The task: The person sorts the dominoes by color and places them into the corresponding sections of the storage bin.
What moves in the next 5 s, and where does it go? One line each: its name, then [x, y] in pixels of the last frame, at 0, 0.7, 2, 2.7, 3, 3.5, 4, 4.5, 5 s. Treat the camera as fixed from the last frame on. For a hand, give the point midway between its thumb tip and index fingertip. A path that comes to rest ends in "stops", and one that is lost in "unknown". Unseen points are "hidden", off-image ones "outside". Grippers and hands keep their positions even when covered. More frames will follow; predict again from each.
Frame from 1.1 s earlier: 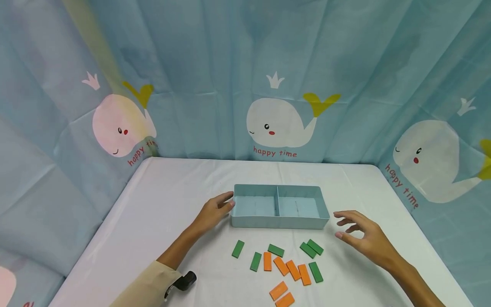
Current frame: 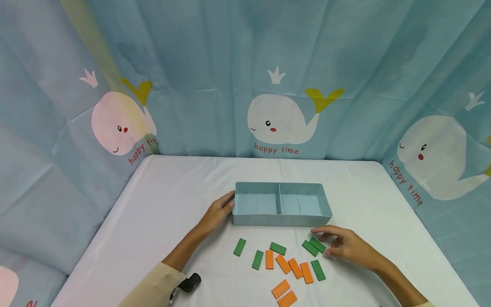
green domino: [318, 245] [320, 246] [308, 236] [295, 222] [290, 220] [282, 216] [272, 212] [265, 206] [257, 202]
right hand: [314, 245] [313, 248] [304, 237] [291, 223] [286, 221] [277, 217] [268, 213] [260, 207] [252, 202]

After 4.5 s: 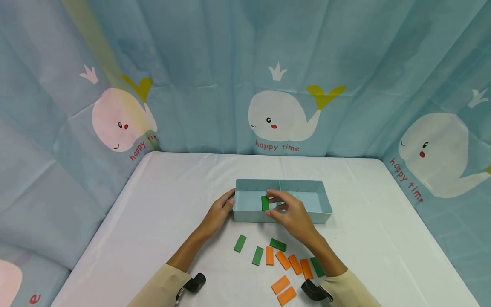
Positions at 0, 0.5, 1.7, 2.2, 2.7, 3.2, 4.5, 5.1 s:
green domino: [265, 203] [257, 199] [249, 194] [247, 195] [244, 196] stops
right hand: [260, 204] [252, 200] [243, 193] [240, 193] [238, 194] [239, 193] [254, 197] [264, 205]

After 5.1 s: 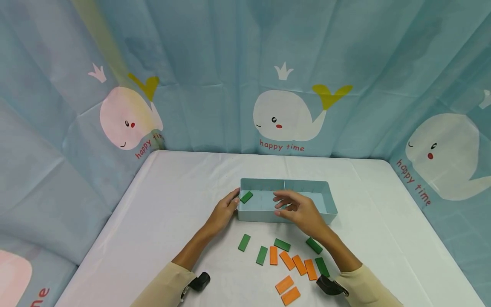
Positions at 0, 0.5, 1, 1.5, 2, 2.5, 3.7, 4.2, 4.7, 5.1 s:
green domino: [314, 246] [314, 246] [314, 246] [314, 246] [314, 246] [314, 246] [318, 246] [314, 240] [310, 227] [302, 221]
right hand: [269, 205] [281, 216] [291, 225] [300, 233] [306, 237] [312, 244] [313, 245] [311, 239] [307, 226] [299, 221]

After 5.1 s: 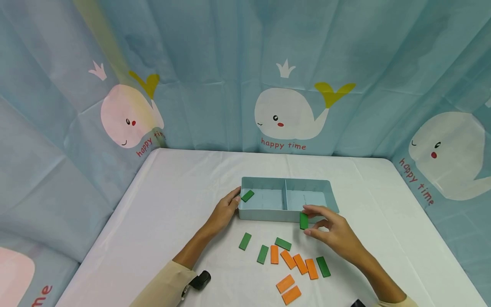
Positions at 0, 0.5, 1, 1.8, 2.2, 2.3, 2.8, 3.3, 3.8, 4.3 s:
green domino: [304, 221] [297, 213] [289, 205] [274, 199] [268, 197] [268, 197] [263, 197] [261, 195] stops
right hand: [300, 221] [293, 213] [285, 204] [269, 199] [263, 196] [262, 196] [258, 196] [255, 193] [253, 193] [251, 194]

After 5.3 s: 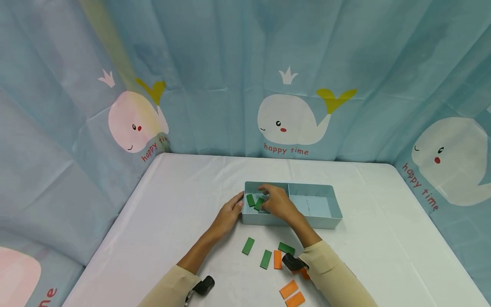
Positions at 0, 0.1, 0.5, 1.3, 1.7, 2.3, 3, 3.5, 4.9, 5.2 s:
right hand: [254, 199] [254, 199] [253, 199] [252, 198] [255, 196] [262, 199] [277, 211] [289, 223] [316, 268] [320, 272]

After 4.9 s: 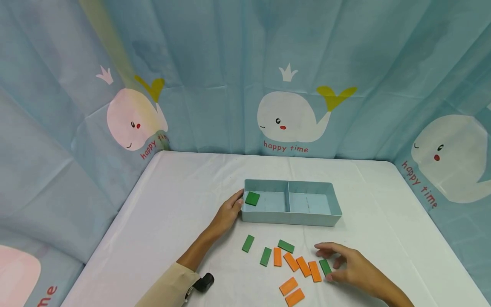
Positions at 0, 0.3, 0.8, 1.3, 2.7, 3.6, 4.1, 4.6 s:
green domino: [326, 269] [326, 269] [326, 269] [327, 270] [312, 243] [300, 223] [297, 216] [295, 211]
right hand: [316, 266] [320, 270] [322, 273] [321, 272] [308, 242] [298, 223] [295, 216] [293, 210]

